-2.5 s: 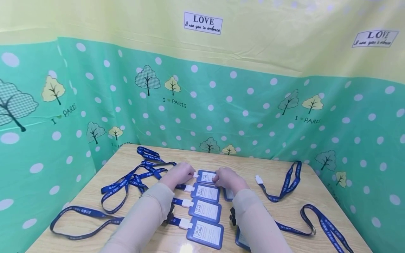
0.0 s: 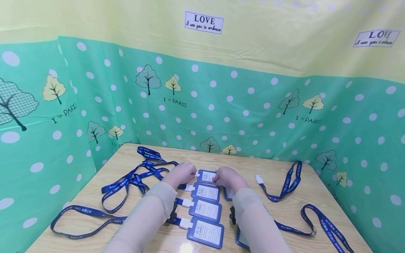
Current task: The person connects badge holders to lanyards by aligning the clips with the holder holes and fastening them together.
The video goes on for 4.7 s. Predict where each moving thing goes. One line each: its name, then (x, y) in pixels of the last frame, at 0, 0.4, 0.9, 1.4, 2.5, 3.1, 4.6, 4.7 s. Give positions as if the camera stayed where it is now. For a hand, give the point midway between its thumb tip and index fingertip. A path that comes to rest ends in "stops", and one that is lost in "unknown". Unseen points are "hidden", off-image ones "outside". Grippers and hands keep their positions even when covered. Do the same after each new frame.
left hand: (192, 178) (192, 179) (192, 179) (192, 178) (192, 178) (193, 178) (196, 168) (198, 165)
right hand: (212, 185) (212, 185) (212, 185) (212, 185) (212, 185) (212, 185) (218, 175) (219, 174)

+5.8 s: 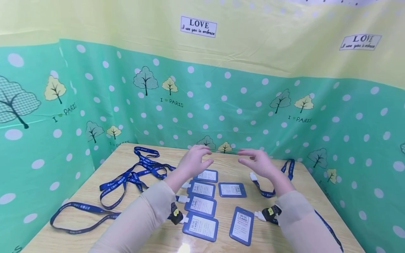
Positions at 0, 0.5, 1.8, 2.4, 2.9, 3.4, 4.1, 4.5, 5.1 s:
blue lanyard with white clip: (318, 215) (318, 215) (318, 215) (318, 215) (318, 215) (311, 211) stops
left hand: (210, 158) (219, 164) (234, 188) (237, 198) (237, 206) (236, 211) (236, 216) (239, 217) (244, 217)
right hand: (236, 158) (241, 160) (251, 183) (251, 196) (254, 209) (257, 218) (260, 223) (261, 223) (267, 220)

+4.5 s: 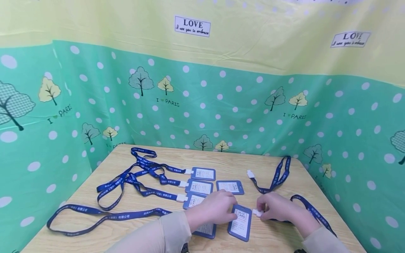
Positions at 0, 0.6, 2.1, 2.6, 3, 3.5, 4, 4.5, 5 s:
left hand: (237, 213) (241, 213) (238, 223) (234, 221) (232, 219) (235, 219) (237, 226) (235, 225) (233, 223)
right hand: (259, 219) (265, 216) stops

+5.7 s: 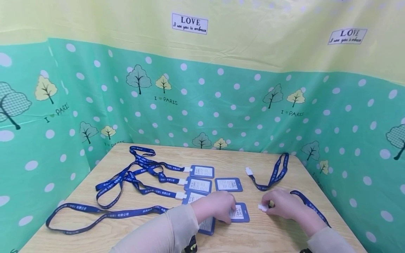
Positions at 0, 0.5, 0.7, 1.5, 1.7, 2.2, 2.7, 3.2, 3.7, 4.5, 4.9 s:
right hand: (262, 213) (262, 214) (262, 215) (257, 216) (257, 215) (255, 216) (253, 216) stops

